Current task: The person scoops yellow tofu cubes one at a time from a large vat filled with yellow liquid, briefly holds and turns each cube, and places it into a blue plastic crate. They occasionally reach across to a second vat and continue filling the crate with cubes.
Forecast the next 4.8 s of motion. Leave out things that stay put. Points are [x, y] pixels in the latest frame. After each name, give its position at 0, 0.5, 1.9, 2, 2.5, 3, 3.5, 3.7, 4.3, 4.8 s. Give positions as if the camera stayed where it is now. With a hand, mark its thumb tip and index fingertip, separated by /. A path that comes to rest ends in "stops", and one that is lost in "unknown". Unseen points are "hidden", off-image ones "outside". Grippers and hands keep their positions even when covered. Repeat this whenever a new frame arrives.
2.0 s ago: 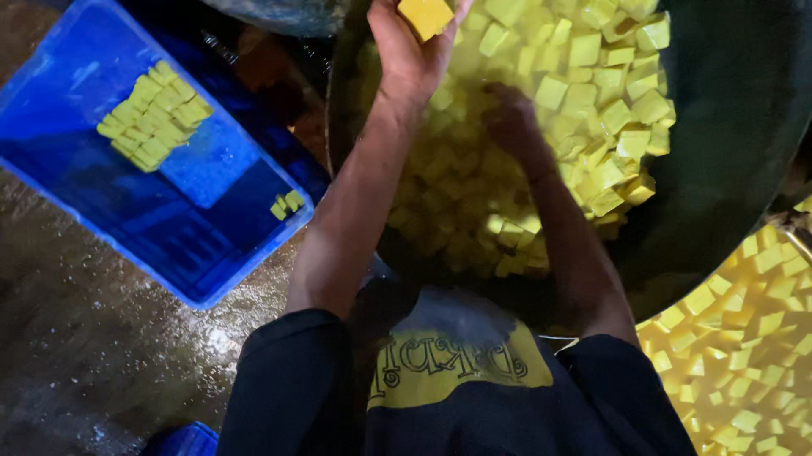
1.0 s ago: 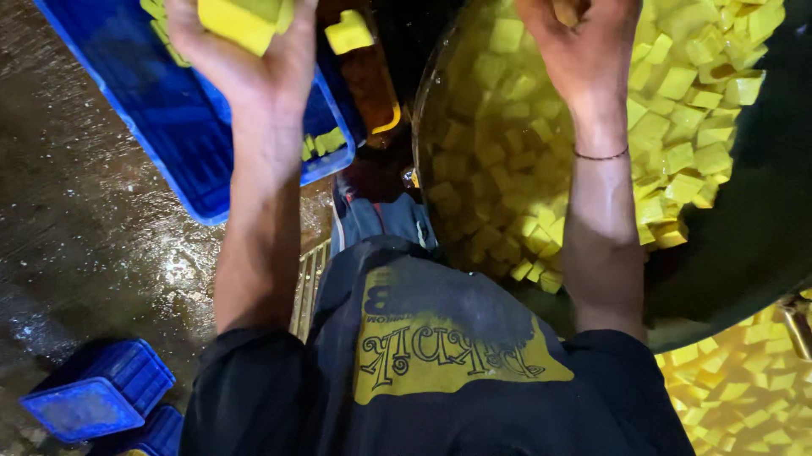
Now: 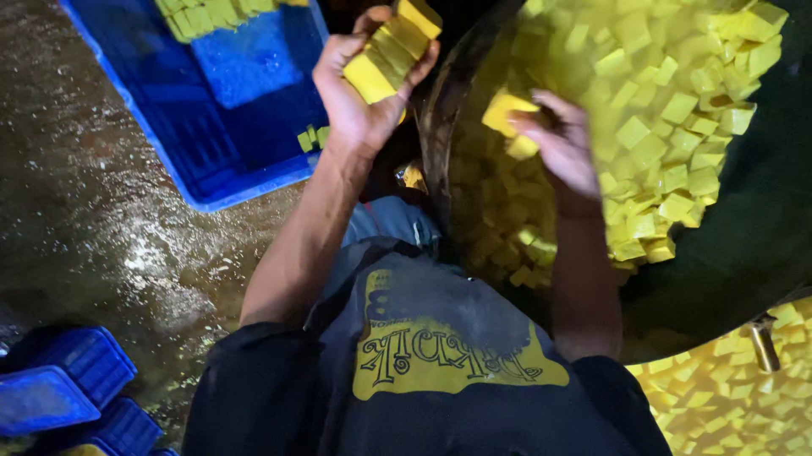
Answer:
stack of yellow tofu cubes: [391, 53] [360, 110] hidden hidden hidden hidden hidden hidden hidden hidden
pair of yellow tofu cubes: [510, 120] [364, 132] hidden hidden hidden hidden hidden hidden hidden hidden
stack of yellow tofu cubes: hidden hidden hidden hidden hidden hidden [571, 85] [567, 105] [594, 83] [549, 63]
left hand: [355, 40]/[383, 18] [350, 88]/[378, 62] [298, 141]/[314, 126] [373, 151]/[387, 130] [518, 154]/[518, 145] [554, 81]/[552, 76] [577, 93]/[584, 67] [599, 69]/[600, 69] [581, 32]/[607, 43] unknown
right hand: [515, 118]/[520, 90] [343, 140]/[341, 96] [298, 204]/[300, 152] [413, 233]/[432, 193] [506, 188]/[504, 165] [552, 103]/[559, 103] [556, 129]/[576, 112] [574, 130]/[587, 118] [580, 126]/[588, 114] [543, 110]/[546, 108]

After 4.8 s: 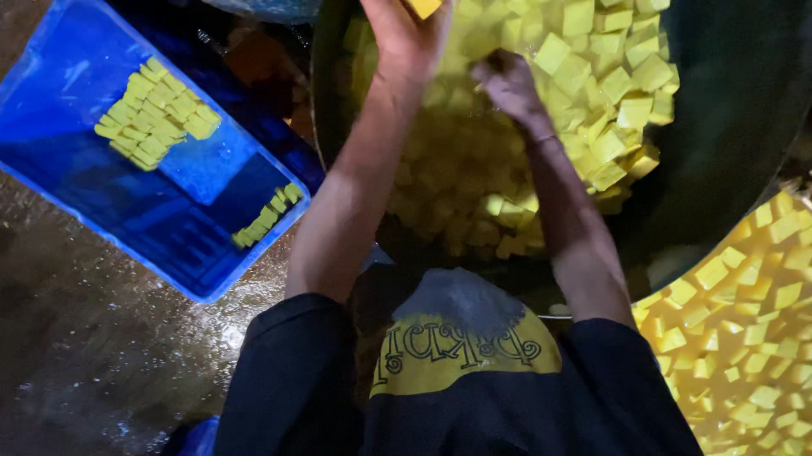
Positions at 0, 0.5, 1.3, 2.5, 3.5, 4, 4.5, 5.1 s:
stack of yellow tofu cubes: [403, 40] [313, 53] [284, 165] [287, 219] [246, 225] [246, 225] hidden hidden
yellow tofu cube: hidden hidden hidden hidden [330, 132] [430, 107] hidden hidden
yellow tofu cube: hidden hidden hidden hidden hidden hidden [532, 88] [264, 186]
right hand: [459, 71]/[461, 67] [418, 82]/[416, 67] [243, 191]/[217, 153] [263, 214]/[272, 198] [334, 133]/[334, 110] [415, 121]/[424, 93] [501, 123]/[517, 98] [255, 188]/[257, 173]

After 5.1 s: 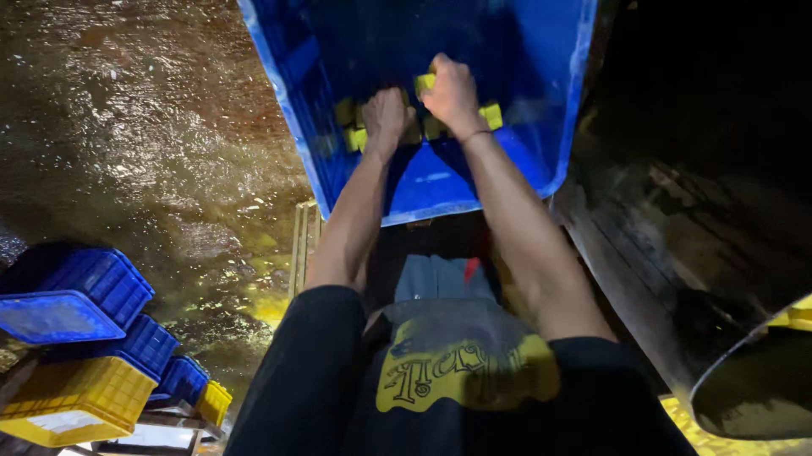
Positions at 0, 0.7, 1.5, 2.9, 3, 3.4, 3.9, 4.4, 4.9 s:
stack of yellow tofu cubes: hidden hidden hidden outside outside outside outside outside [749, 174]
left hand: [410, 101]/[401, 97] [522, 64]/[519, 7] [629, 188]/[644, 185] outside outside outside unknown
right hand: [414, 80]/[427, 61] [586, 275]/[601, 245] [693, 202]/[700, 183] outside outside outside [794, 158]/[807, 138] [731, 116]/[744, 116] [740, 237]/[777, 202]

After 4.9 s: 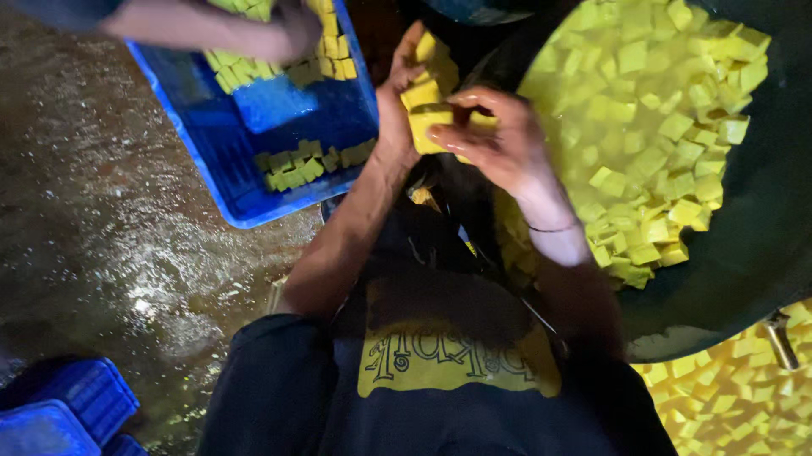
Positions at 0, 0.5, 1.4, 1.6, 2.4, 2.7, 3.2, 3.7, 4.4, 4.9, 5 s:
stack of yellow tofu cubes: [431, 99] [369, 159] [338, 151] [343, 146] [334, 151] hidden hidden hidden hidden hidden hidden
yellow tofu cube: hidden hidden hidden hidden hidden [347, 95] [361, 109] [366, 115] [375, 134] [381, 147] [381, 148]
left hand: [417, 69]/[423, 23] [368, 140]/[380, 117] [327, 148]/[326, 147] [337, 151]/[336, 149] [322, 126]/[315, 129] [345, 115]/[342, 107] [394, 139]/[393, 117] [384, 139]/[378, 119] [392, 142]/[391, 122] [381, 160]/[377, 143] [377, 160]/[375, 141]
right hand: [441, 137]/[451, 109] [351, 175]/[360, 99] [333, 157]/[353, 133] [345, 145]/[348, 134] [301, 111]/[294, 99] [309, 95]/[314, 82] [341, 113]/[340, 103] [349, 109]/[347, 104] [354, 109]/[356, 109] [361, 140]/[366, 140] [357, 138]/[352, 131]

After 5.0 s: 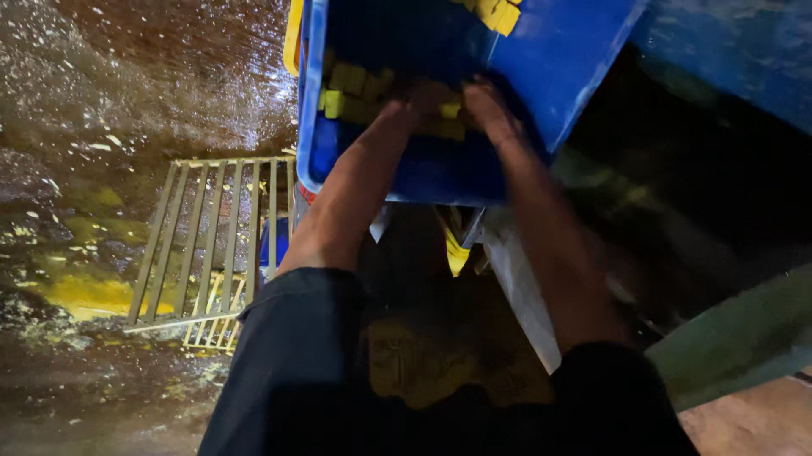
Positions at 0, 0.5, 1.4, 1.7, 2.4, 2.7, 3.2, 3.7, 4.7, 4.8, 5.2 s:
stack of yellow tofu cubes: hidden hidden hidden hidden [654, 242] [657, 244] [714, 246] [806, 251] [541, 200] [502, 180] [367, 24]
left hand: [439, 122]/[445, 96] [479, 165]/[508, 131] [566, 189]/[573, 186] [633, 218]/[652, 221] [686, 218]/[680, 214] [683, 210]/[682, 220] unknown
right hand: [452, 97]/[447, 80] [488, 248]/[498, 223] [566, 244]/[570, 229] [660, 210]/[652, 215] [651, 247]/[657, 238] [676, 238]/[679, 236] [597, 235]/[603, 234] [651, 193]/[656, 198] [544, 234]/[585, 143] [508, 205]/[486, 143] outside

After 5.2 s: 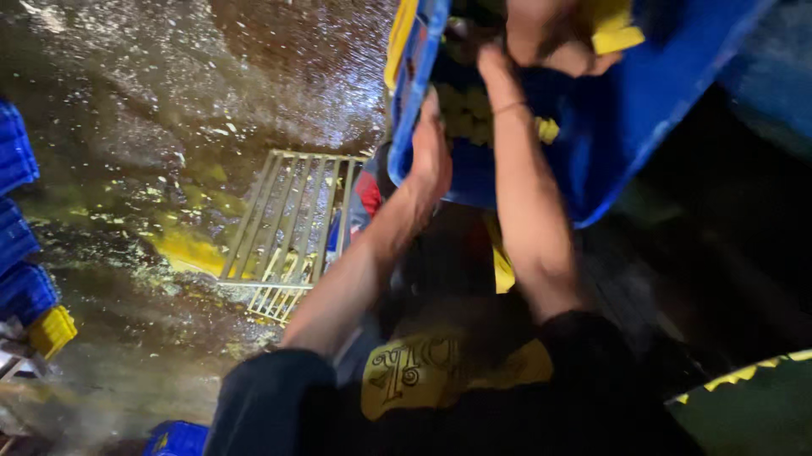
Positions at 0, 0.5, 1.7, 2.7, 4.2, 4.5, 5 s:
stack of yellow tofu cubes: [464, 48] [462, 77] hidden hidden hidden hidden hidden
stack of yellow tofu cubes: hidden hidden hidden [749, 267] outside outside [656, 227]
left hand: [430, 82]/[436, 80] [424, 122]/[429, 112] [619, 237]/[631, 227] [794, 265]/[798, 261] outside outside [650, 186]/[674, 179]
right hand: [441, 18]/outside [495, 88]/[501, 59] [653, 260]/[674, 249] [733, 287]/[737, 279] [704, 236]/[710, 236] [769, 347]/[794, 322] [672, 263]/[750, 237]

